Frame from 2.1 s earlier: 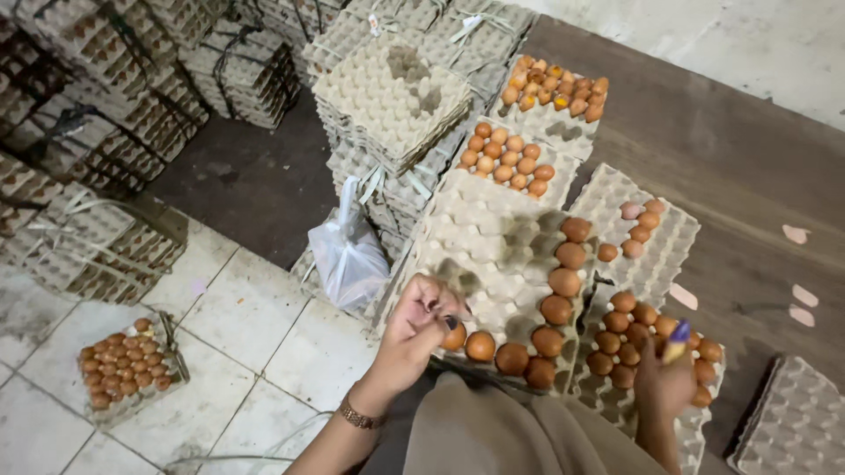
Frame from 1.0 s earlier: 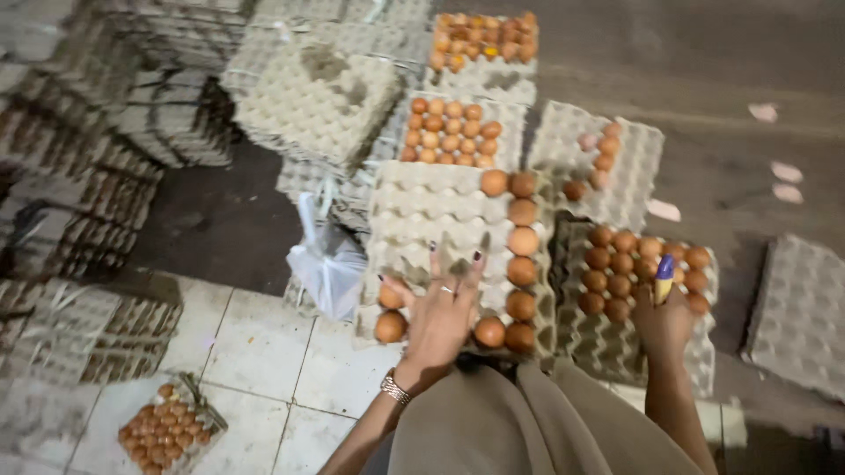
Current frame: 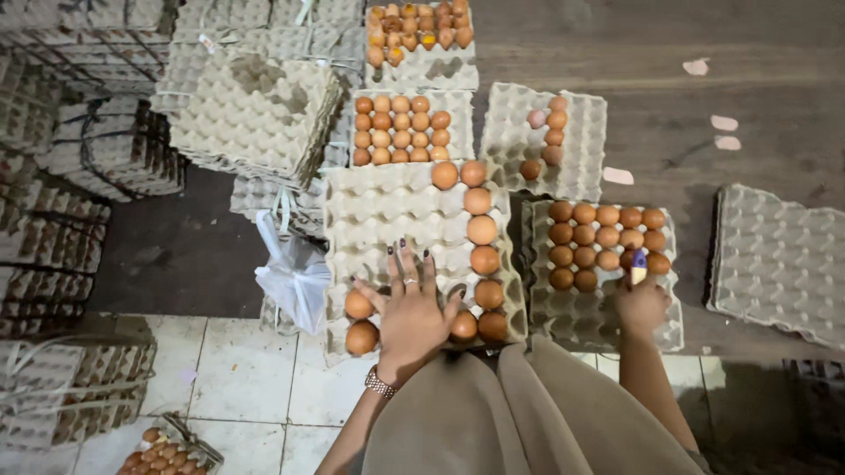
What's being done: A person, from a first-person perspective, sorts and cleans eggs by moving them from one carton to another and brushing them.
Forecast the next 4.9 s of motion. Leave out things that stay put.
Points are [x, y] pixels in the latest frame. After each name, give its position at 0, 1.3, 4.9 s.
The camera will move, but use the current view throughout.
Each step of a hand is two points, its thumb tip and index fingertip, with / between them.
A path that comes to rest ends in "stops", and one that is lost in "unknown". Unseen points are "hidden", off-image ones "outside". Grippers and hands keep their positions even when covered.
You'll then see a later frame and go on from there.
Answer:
paintbrush with yellow and purple handle: [639, 270] [514, 165] [672, 259]
left hand: [463, 302]/[432, 265] [454, 301]/[429, 263] [383, 246]/[383, 226]
right hand: [629, 278]/[649, 280] [511, 191]/[514, 176] [651, 263]/[648, 280]

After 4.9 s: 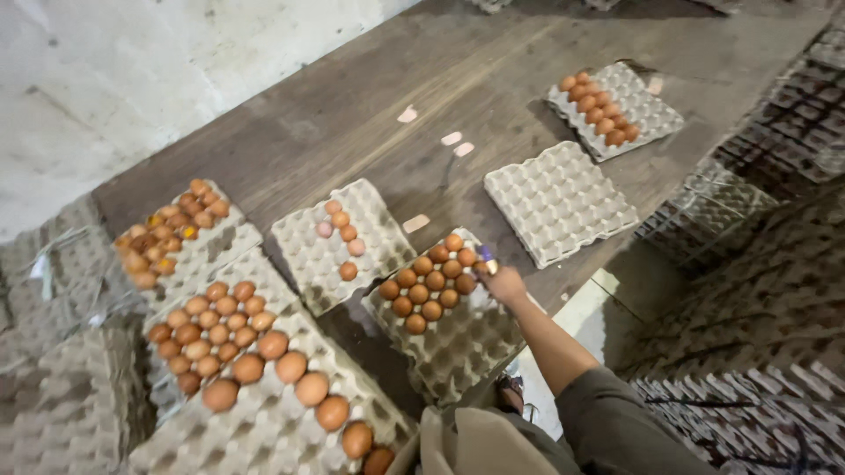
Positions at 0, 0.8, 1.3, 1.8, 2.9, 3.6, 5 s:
paintbrush with yellow and purple handle: [490, 264] [220, 435] [173, 468] [234, 460] [498, 318] [498, 325] [476, 314]
brown egg: [481, 269] [203, 472] outside outside stops
brown egg: [416, 323] [416, 323] [416, 323] [416, 323] [416, 323] [416, 329] [195, 428]
left hand: [258, 465]/[246, 443] outside outside outside [294, 467]/[274, 448] [428, 337]/[423, 322] [213, 439]/[189, 421]
right hand: [480, 279]/[491, 289] outside/[236, 442] outside [251, 473]/[213, 468] [491, 325]/[497, 324] [486, 329]/[470, 317] [474, 338]/[482, 333]

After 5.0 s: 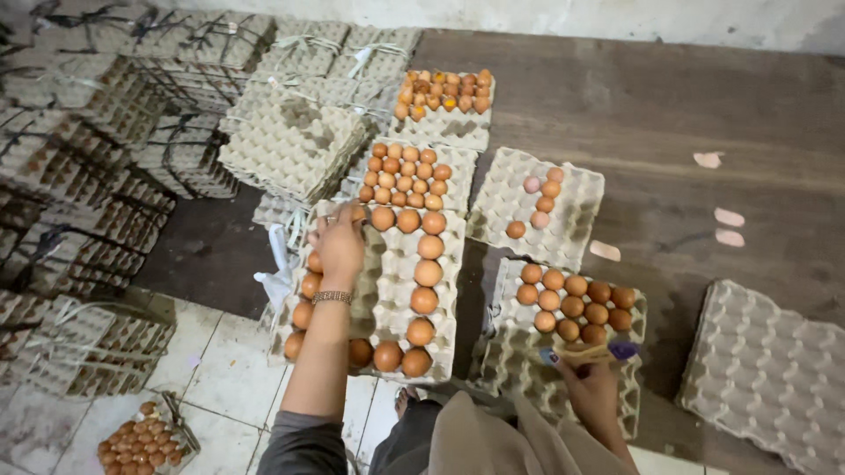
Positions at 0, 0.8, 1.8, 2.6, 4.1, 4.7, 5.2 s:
paintbrush with yellow and purple handle: [581, 355] [617, 369] [545, 375] [538, 366] [648, 382] [612, 357] [601, 358]
brown egg: [544, 321] [547, 320] [388, 272] [343, 209] [335, 215] stops
brown egg: [568, 329] [568, 329] [568, 329] [568, 329] [572, 326] [493, 331] [406, 335]
left hand: [357, 229]/[356, 207] [554, 329]/[555, 311] [392, 294]/[382, 269] [344, 226]/[337, 203] [562, 342]/[573, 319] [550, 380]/[550, 364] [408, 354]/[397, 330]
right hand: [558, 367]/[568, 372] [591, 378]/[610, 386] [543, 387]/[546, 368] [515, 364]/[552, 346] [635, 403]/[633, 391] [601, 348]/[589, 347] [585, 378]/[588, 388]

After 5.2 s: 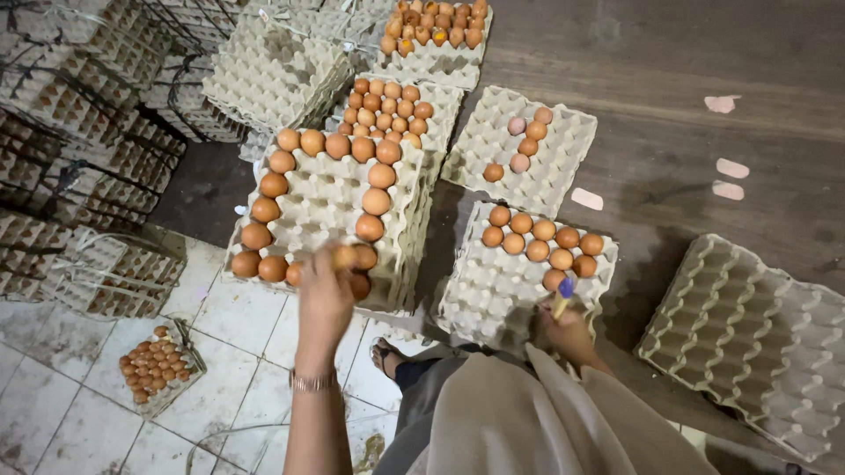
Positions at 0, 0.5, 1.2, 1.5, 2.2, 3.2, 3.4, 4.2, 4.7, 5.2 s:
paintbrush with yellow and purple handle: [561, 302] [570, 309] [606, 324] [570, 313] [554, 317] [603, 332] [613, 312] [574, 309] [561, 329] [562, 334]
brown egg: [553, 280] [553, 280] [553, 274] [494, 260] [336, 222] [343, 222] stops
brown egg: [492, 236] [492, 236] [492, 236] [492, 236] [492, 236] [495, 234] [499, 243] [350, 189] [352, 197] [352, 197]
brown egg: [499, 215] [499, 215] [499, 215] [499, 215] [499, 215] [499, 215] [499, 215] [499, 215] [499, 215] [494, 242]
left hand: [344, 275]/[336, 251] [448, 267]/[446, 247] [549, 289]/[556, 266] [516, 305]/[516, 299] [345, 239]/[330, 221] [508, 237]/[497, 227] [497, 253]/[493, 243] [344, 216]/[341, 196] [508, 223]/[505, 212] [508, 229]/[515, 209]
right hand: [542, 321]/[545, 331] [544, 314]/[549, 320] [562, 334]/[574, 327] [541, 320]/[551, 305] [530, 324]/[546, 318] [571, 333]/[577, 330] [573, 315]/[595, 311] [543, 317]/[556, 310] [560, 339]/[562, 338] [558, 341]/[552, 332]

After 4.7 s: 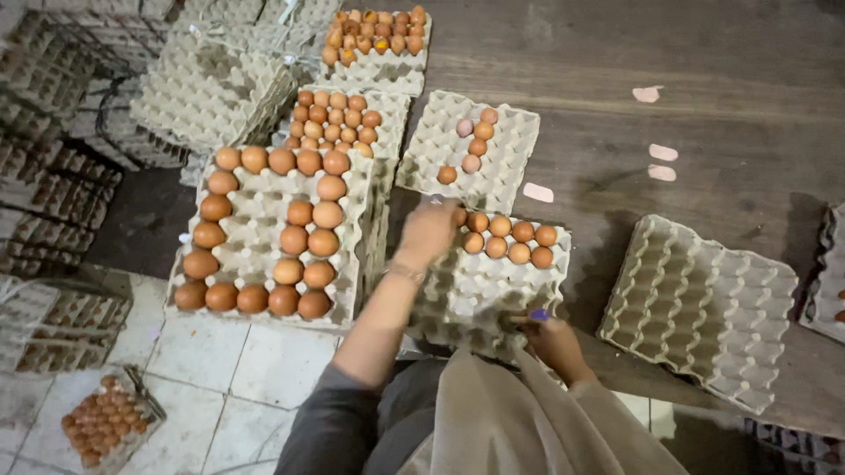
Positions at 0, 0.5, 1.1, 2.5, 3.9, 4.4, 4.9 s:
paintbrush with yellow and purple handle: [524, 322] [525, 327] [517, 293] [641, 308] stops
brown egg: [458, 216] [454, 243] [447, 284] [301, 190] stops
brown egg: [519, 252] [519, 252] [519, 252] [519, 252] [517, 252] [395, 201] [345, 196]
left hand: [460, 224]/[457, 214] [463, 231]/[467, 210] [455, 304]/[453, 273] [358, 234]/[313, 207] [362, 236]/[318, 206] [237, 273]/[209, 257] [214, 277]/[215, 264]
right hand: [524, 332]/[526, 330] [522, 334]/[516, 326] [506, 303]/[510, 295] [541, 290]/[553, 265] [516, 269]/[524, 254] [401, 219]/[416, 196] [280, 195]/[291, 180]

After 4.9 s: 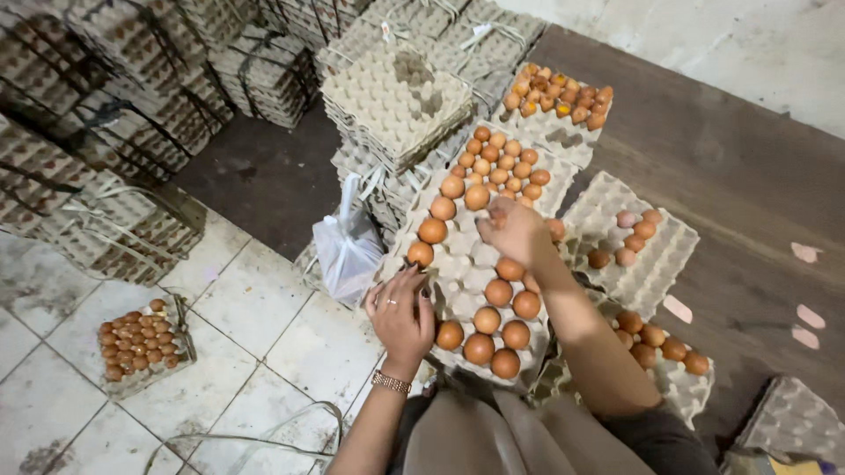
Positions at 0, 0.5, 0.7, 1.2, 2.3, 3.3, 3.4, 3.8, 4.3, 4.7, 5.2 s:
brown egg: [560, 264] [515, 241] [497, 232] stops
brown egg: [643, 354] [643, 354] [643, 354] [645, 355] hidden hidden hidden [486, 254] stops
brown egg: [623, 339] [623, 339] [623, 339] [623, 339] [645, 323] [459, 240] stops
brown egg: [630, 322] [630, 322] [630, 322] [630, 322] [630, 322] [630, 322] [630, 322] [630, 322] [630, 322] [632, 322] [659, 302]
left hand: [427, 299]/[427, 284] [426, 306]/[429, 288] [428, 310]/[435, 294] [426, 308]/[433, 302] [433, 313]/[435, 311] [432, 309]/[435, 309] [432, 311]/[434, 309] [426, 317]/[429, 310] [425, 314]/[433, 308] [436, 310]/[439, 303] [438, 311]/[441, 308]
right hand: [482, 232]/[489, 218] [452, 241]/[454, 224] [552, 255]/[547, 242] [637, 354]/[642, 351] [650, 330]/[661, 336] [452, 260]/[469, 240] [453, 261]/[464, 239] [576, 312]/[578, 309] [620, 334]/[640, 324] [620, 336]/[642, 317] [650, 306]/[675, 314]

